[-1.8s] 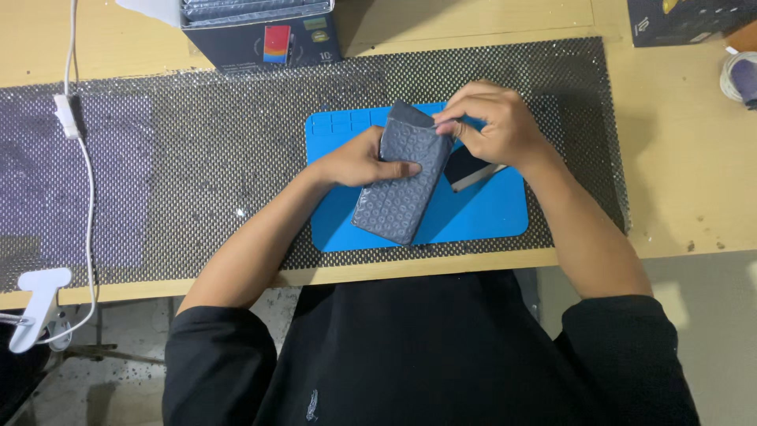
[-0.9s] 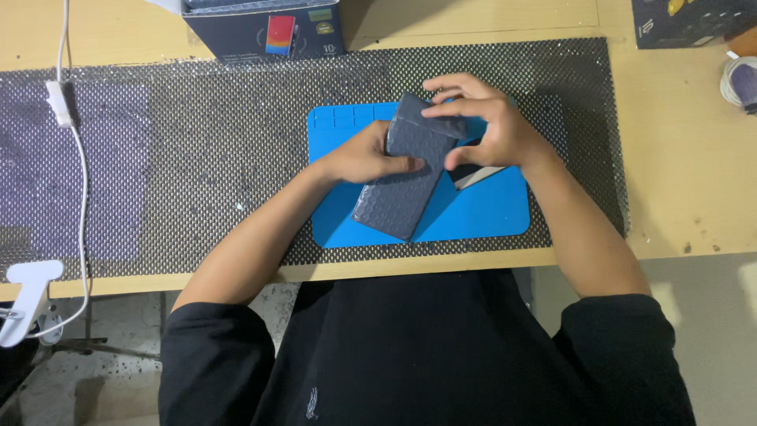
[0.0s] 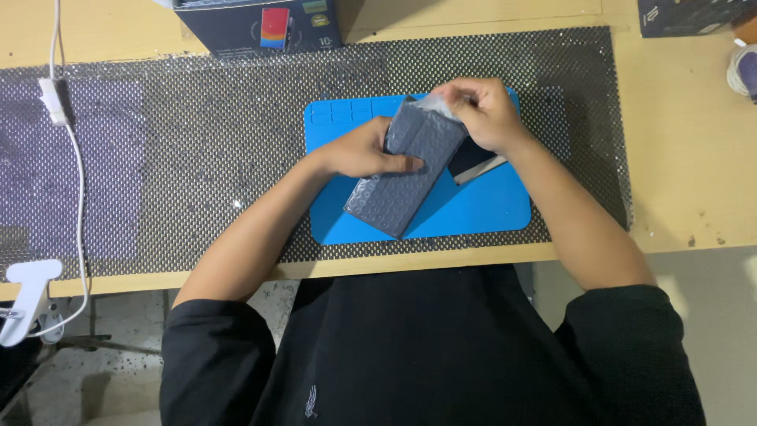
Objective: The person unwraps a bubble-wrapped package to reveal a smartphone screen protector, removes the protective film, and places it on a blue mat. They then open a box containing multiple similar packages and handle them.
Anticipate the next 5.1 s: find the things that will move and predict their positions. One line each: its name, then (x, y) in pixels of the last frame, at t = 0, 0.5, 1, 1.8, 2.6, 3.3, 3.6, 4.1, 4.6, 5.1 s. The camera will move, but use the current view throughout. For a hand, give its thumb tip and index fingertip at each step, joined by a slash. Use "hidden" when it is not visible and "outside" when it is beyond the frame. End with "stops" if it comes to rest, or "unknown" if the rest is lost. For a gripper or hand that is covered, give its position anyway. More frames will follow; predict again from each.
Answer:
gray bubble-wrap pouch: (405, 169) (403, 173) (403, 170) (420, 137) (393, 89) (390, 97) (390, 91) (389, 88) (375, 101) (377, 105)
black smartphone screen panel: hidden hidden hidden hidden hidden hidden (452, 81) (451, 82) (441, 95) (445, 98)
left hand: (421, 172)/(418, 167) (424, 178)/(426, 162) (425, 170)/(426, 155) (417, 146)/(409, 116) (397, 134)/(383, 58) (381, 113)/(409, 67) (384, 125)/(405, 60) (402, 118)/(391, 52) (406, 134)/(423, 83) (392, 127)/(414, 71)
right hand: (443, 96)/(432, 108) (423, 126)/(421, 116) (428, 101)/(427, 103) (489, 61)/(463, 91) (530, 42)/(515, 52) (444, 103)/(455, 104) (460, 95)/(466, 98) (452, 99)/(463, 100) (446, 115)/(458, 110) (472, 85)/(475, 116)

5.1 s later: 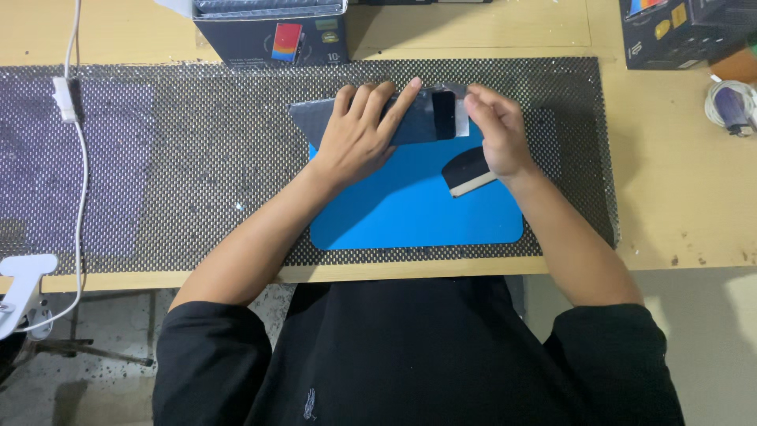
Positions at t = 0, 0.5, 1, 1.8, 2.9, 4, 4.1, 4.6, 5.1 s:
gray bubble-wrap pouch: (380, 118) (381, 125) (377, 127) (387, 108) (377, 110) (357, 91) stops
black smartphone screen panel: (444, 115) (448, 122) (442, 127) (447, 106) (441, 109) (444, 133) (443, 127) (399, 71) (411, 79)
clear protective film with gold label: hidden hidden hidden hidden hidden (444, 133) (443, 127) (405, 134) (473, 115)
left hand: (392, 140)/(416, 88) (385, 129)/(426, 96) (383, 135)/(423, 97) (392, 141)/(413, 81) (396, 121)/(409, 89) (444, 197)/(445, 137) (443, 189)/(442, 137) (411, 144)/(394, 117) (422, 146)/(404, 109)
right hand: (470, 103)/(472, 132) (474, 97)/(466, 121) (459, 115)/(477, 66) (459, 108)/(464, 104) (448, 125)/(448, 129) (486, 87)/(488, 84) (487, 86)/(486, 74) (431, 173)/(430, 163) (556, 82)/(543, 75)

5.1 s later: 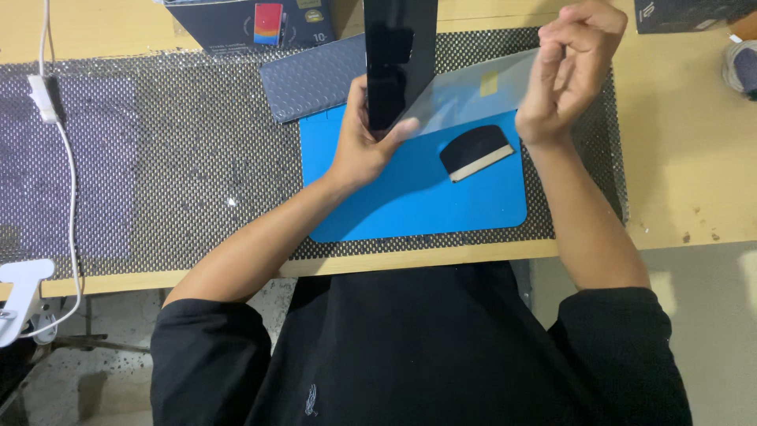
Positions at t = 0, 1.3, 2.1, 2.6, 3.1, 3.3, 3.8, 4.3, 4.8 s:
black smartphone screen panel: (400, 57) (401, 55) (412, 60) (412, 62) (410, 46) (426, 72) (442, 122) (439, 105) (428, 57)
clear protective film with gold label: (467, 95) (451, 118) (445, 134) (395, 186) (437, 104) (447, 70) (445, 88) (445, 91) (435, 58)
left hand: (415, 130)/(394, 90) (414, 137)/(396, 90) (418, 148)/(405, 124) (410, 137)/(395, 114) (406, 121)/(389, 85) (415, 129)/(417, 99) (389, 113)/(406, 120) (379, 96)/(409, 100) (363, 85)/(390, 75)
right hand: (557, 53)/(543, 46) (543, 113)/(530, 102) (531, 144)/(520, 132) (412, 265)/(408, 255) (518, 90)/(511, 92) (534, 39)/(530, 45) (512, 44)/(506, 43) (529, 50)/(525, 55) (545, 22)/(542, 24)

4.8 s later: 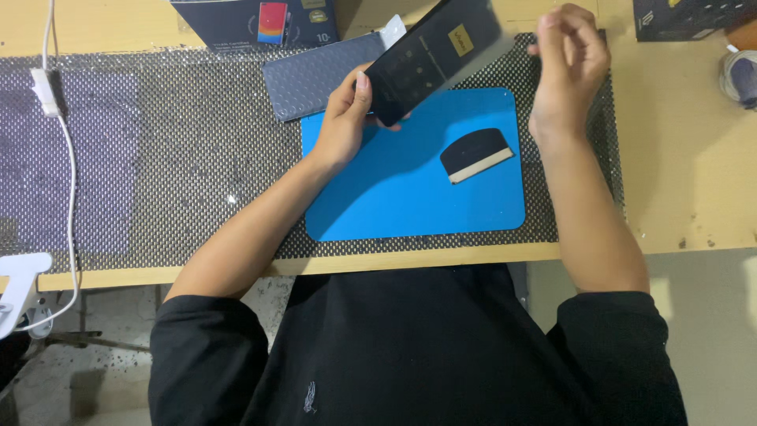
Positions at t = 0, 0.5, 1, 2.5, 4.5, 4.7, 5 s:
black smartphone screen panel: (431, 59) (450, 60) (406, 156) (411, 173) stops
clear protective film with gold label: (438, 59) (450, 60) (406, 156) (410, 171) hidden (411, 173) (411, 173)
black squeegee with beige felt edge: (475, 155) (475, 155) (475, 155) (435, 220) (406, 223) (401, 197) (393, 151)
left hand: (367, 85)/(393, 75) (392, 108)/(411, 83) (386, 94)/(392, 87) (425, 132)/(416, 126) unknown
right hand: (548, 26)/(544, 28) (474, 70)/(467, 88) (423, 156)/(425, 126) (443, 242)/(423, 230) (421, 243)/(419, 239) (425, 202)/(408, 201) (413, 160)/(398, 149)

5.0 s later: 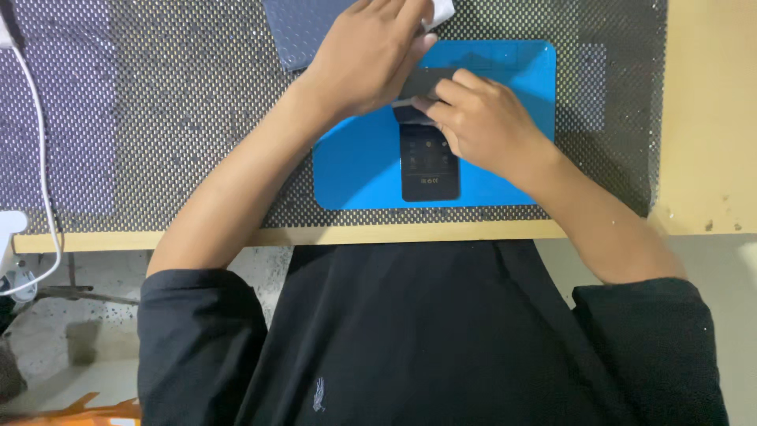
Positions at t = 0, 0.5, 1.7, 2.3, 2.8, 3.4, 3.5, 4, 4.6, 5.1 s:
black squeegee with beige felt edge: (423, 109) (454, 43) (438, 204) (459, 177) (425, 166) (427, 168) (426, 166) (446, 142) (446, 142) (444, 135)
left hand: (430, 45)/(422, 31) (394, 57)/(388, 59) (414, 78)/(386, 73) (412, 79)/(386, 73) (584, 270)/(601, 189) (701, 377)/(687, 352) (684, 386)/(724, 363) (500, 148)/(526, 85) (439, 113)/(399, 105) (430, 165)/(420, 115)
right hand: (435, 120)/(419, 106) (466, 46)/(464, 30) (452, 188)/(422, 206) (457, 179)/(434, 186) (410, 148)/(406, 150) (412, 154)/(402, 148) (414, 155)/(402, 148) (447, 100)/(437, 73) (447, 80)/(462, 73) (457, 72)/(469, 70)

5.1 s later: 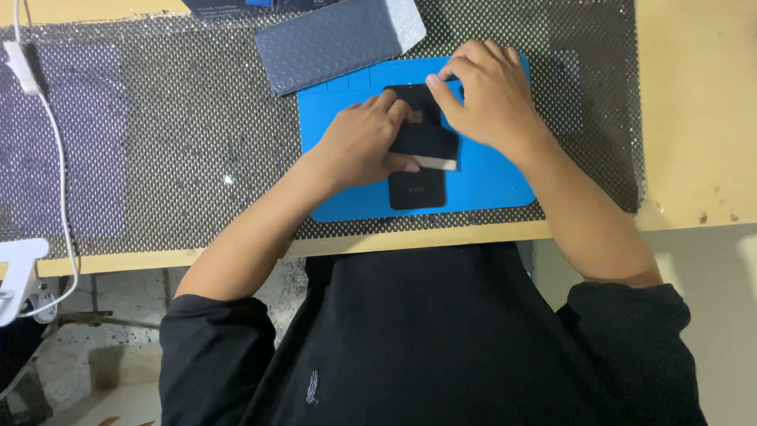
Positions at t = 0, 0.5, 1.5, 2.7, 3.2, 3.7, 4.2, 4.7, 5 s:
black smartphone screen panel: (415, 147) (415, 147) (415, 147) (383, 71) (371, 65) (381, 66) (397, 71) (375, 53) (368, 47)
black squeegee with beige felt edge: (425, 147) (329, 61) (298, 70) stops
left hand: (417, 176)/(404, 130) (326, 82)/(296, 25) (411, 131)/(367, 139) (343, 45)/(376, 61) (416, 100)/(364, 55) (410, 100)/(375, 49) (399, 122)/(382, 36) (372, 86)/(363, 51) (360, 77)/(350, 31)
right hand: (432, 88)/(445, 86) (427, 100)/(442, 86) (427, 100)/(457, 120) (416, 104)/(401, 89) (416, 124)/(409, 112) (417, 115)/(422, 123) (433, 96)/(444, 117) (420, 122)/(410, 93) (418, 127)/(410, 122)

